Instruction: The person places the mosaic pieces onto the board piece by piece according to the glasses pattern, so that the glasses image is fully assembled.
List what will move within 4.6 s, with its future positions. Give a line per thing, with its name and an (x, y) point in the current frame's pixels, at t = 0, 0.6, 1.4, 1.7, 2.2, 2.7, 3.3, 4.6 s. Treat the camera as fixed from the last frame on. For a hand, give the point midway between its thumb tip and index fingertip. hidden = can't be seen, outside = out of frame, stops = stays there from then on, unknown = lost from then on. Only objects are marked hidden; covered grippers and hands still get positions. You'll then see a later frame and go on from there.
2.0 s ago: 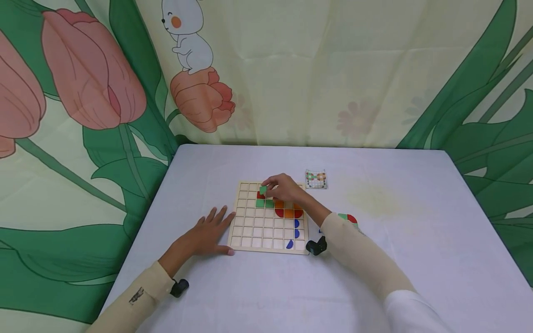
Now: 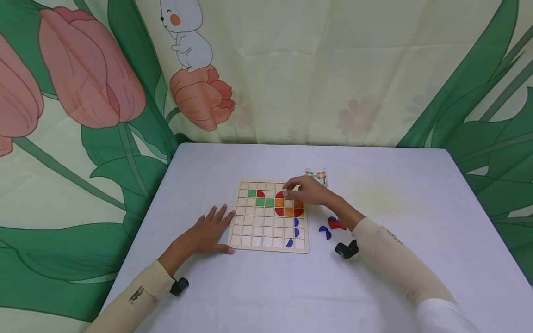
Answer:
red quarter-circle tile: (352, 217) (352, 217) (352, 219) (351, 216) (340, 207) (310, 199) (291, 199) (251, 192)
right hand: (286, 193) (337, 209) (354, 217) (353, 219) (341, 213) (309, 203) (288, 203) (253, 194)

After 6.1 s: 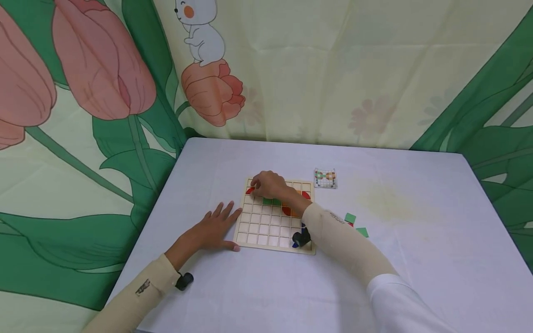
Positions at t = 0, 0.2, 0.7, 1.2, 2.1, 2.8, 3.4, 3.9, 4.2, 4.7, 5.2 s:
green square tile: (350, 218) (350, 218) (350, 218) (350, 218) (351, 217) (352, 208) (332, 206) (315, 199) (305, 196) (288, 197) (270, 201)
right hand: (254, 191) (257, 190) (293, 197) (341, 211) (352, 219) (350, 212) (334, 209) (316, 202) (307, 199) (290, 199) (273, 202)

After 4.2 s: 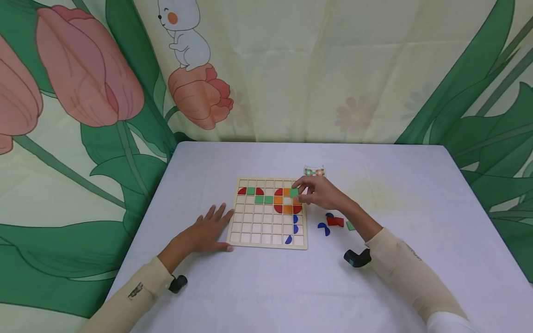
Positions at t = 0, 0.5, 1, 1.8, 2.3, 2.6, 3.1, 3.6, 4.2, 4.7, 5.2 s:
green square tile: (294, 192) (277, 195) (260, 199) (247, 199) (241, 198) stops
right hand: (296, 195) (280, 196) (263, 200) (250, 200) (244, 200) (244, 200) (245, 201) (282, 200) (337, 214) (342, 223) (343, 225)

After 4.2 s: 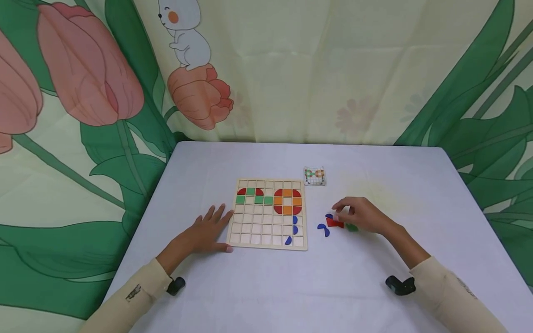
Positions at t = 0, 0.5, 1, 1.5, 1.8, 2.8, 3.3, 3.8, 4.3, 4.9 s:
red quarter-circle tile: (340, 223) (339, 222) (339, 222) (338, 222) (330, 216) (280, 207) (259, 206) (244, 206) (241, 206) (239, 207)
right hand: (337, 215) (342, 223) (342, 225) (341, 227) (332, 221) (282, 212) (262, 209) (247, 209) (242, 210) (242, 210)

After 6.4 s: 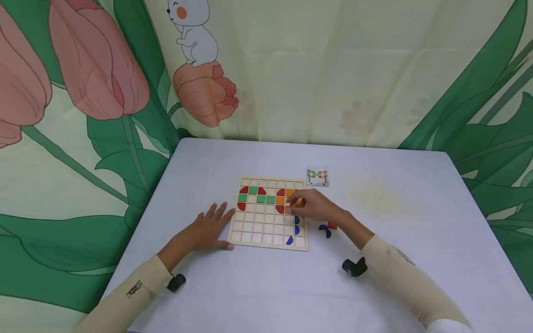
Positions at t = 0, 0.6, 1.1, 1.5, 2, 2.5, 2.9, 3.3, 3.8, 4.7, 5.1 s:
green square tile: (353, 228) (353, 228) (354, 227) (353, 228) (355, 230) (346, 228) (328, 226) (305, 218) (283, 211) (255, 206) (251, 206)
right hand: (289, 209) (348, 224) (358, 229) (357, 231) (359, 231) (349, 228) (331, 227) (310, 221) (287, 212) (257, 208) (253, 208)

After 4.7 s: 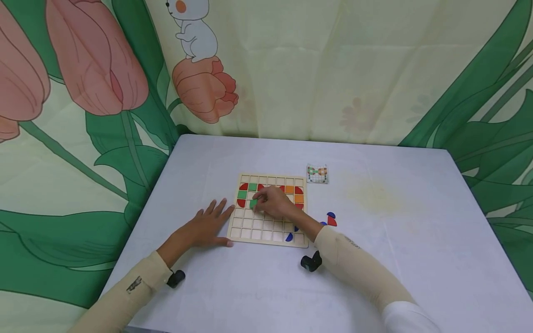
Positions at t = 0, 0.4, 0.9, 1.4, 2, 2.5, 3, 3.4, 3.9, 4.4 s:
right hand: (256, 205) (253, 205) (252, 205) (253, 206) (294, 209) (330, 216) (335, 219) (334, 220) (333, 218) (327, 219)

